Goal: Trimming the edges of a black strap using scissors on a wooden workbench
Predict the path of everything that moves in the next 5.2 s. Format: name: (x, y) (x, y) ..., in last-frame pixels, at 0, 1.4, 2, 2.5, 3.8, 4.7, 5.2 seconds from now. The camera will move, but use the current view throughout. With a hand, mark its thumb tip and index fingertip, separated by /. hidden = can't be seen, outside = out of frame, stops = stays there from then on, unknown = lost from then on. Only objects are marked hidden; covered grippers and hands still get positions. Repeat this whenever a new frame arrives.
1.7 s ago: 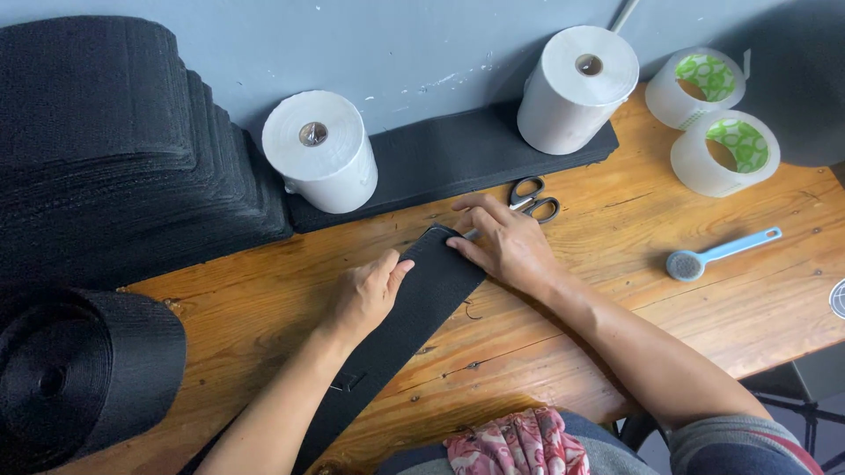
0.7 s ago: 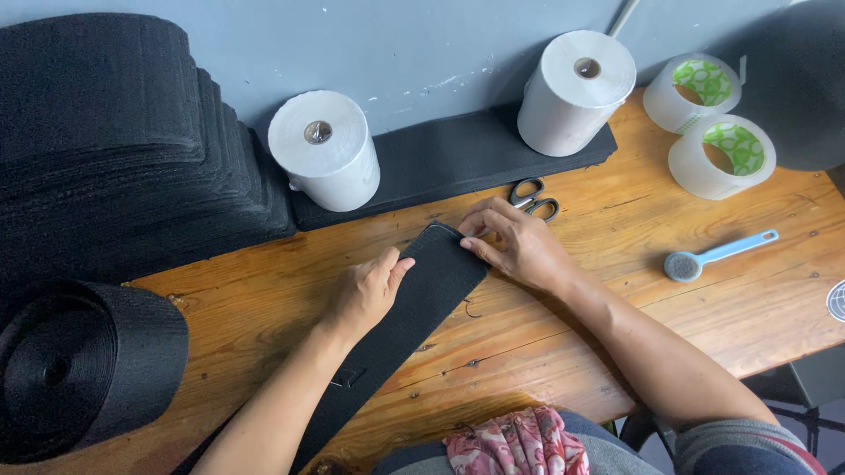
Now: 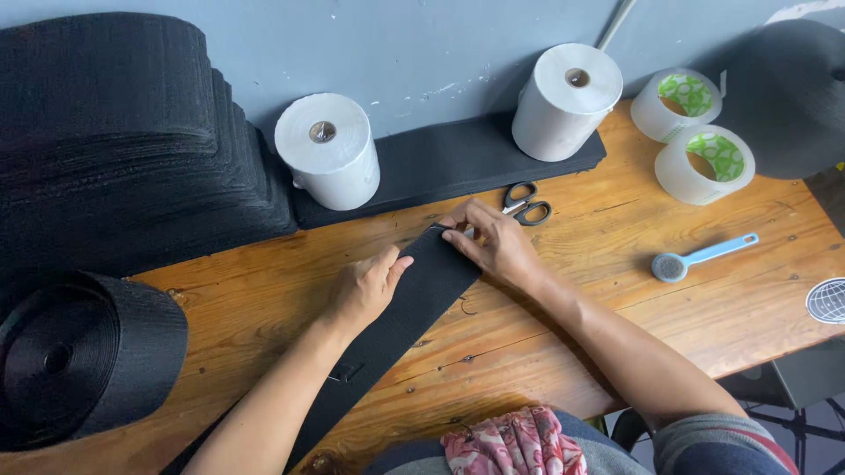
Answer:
black strap with stitched end: (375, 343) (361, 345) (349, 340) stops
black-handled scissors: (515, 207) (515, 207) (515, 207) (515, 207) (502, 216) (491, 190) (491, 190)
left hand: (411, 262)/(391, 274) (392, 264)/(372, 279) (372, 255)/(354, 272) (366, 252)/(351, 268) (370, 252)/(351, 266) (372, 255)/(354, 269) (377, 258)/(361, 270)
right hand: (444, 234)/(448, 226) (459, 255)/(454, 256) (484, 230)/(487, 229) (471, 237)/(474, 226) (530, 219)/(529, 200) (444, 257)/(437, 245) (442, 259)/(447, 264)

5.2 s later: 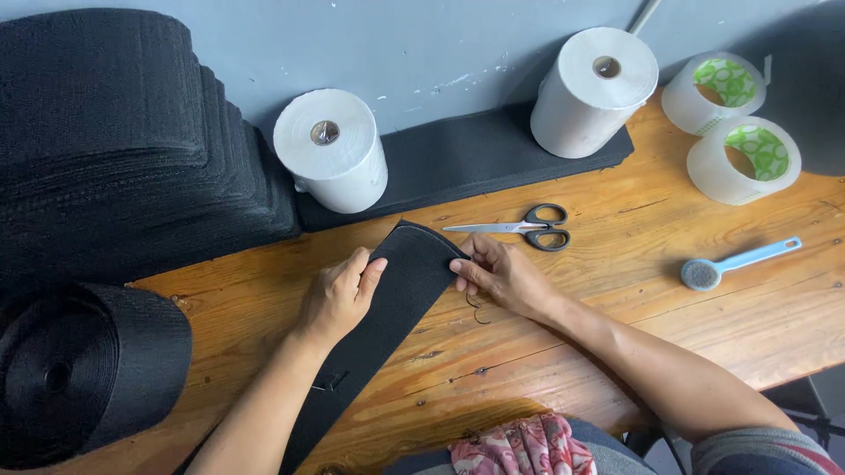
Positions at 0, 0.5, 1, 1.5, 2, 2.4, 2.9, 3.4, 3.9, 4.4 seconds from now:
right hand: (453, 266)/(459, 270) (457, 269)/(463, 275) (458, 269)/(462, 274) (468, 266)/(472, 271) (488, 241)/(491, 237) (516, 209)/(517, 201) (504, 220)/(502, 201) (493, 226)/(495, 200) (497, 224)/(500, 213) (505, 214)/(519, 205)

